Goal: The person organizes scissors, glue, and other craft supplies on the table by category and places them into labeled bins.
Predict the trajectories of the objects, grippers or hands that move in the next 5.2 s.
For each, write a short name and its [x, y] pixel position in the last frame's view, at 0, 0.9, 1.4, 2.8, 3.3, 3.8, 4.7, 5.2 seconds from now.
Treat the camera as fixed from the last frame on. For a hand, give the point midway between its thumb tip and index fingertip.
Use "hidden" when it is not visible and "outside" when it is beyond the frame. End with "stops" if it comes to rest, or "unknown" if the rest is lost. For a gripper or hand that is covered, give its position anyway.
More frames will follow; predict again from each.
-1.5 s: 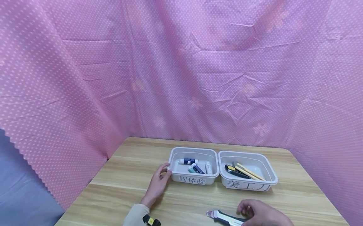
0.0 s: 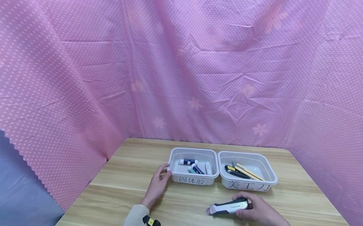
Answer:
black and white utility knife: [229, 207] [230, 196] [232, 186] [236, 160] [240, 156] [244, 155] [246, 159] [246, 161]
right hand: [231, 206] [236, 195] [237, 185] [242, 161] [245, 157] [247, 157] [247, 160] [247, 161]

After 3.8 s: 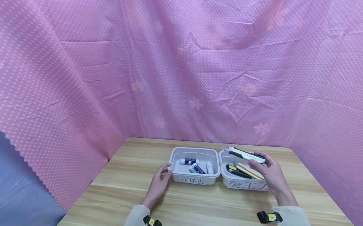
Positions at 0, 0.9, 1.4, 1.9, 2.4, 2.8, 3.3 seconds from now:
black and white utility knife: [245, 154] [247, 159] [248, 160] [247, 161] [246, 163] stops

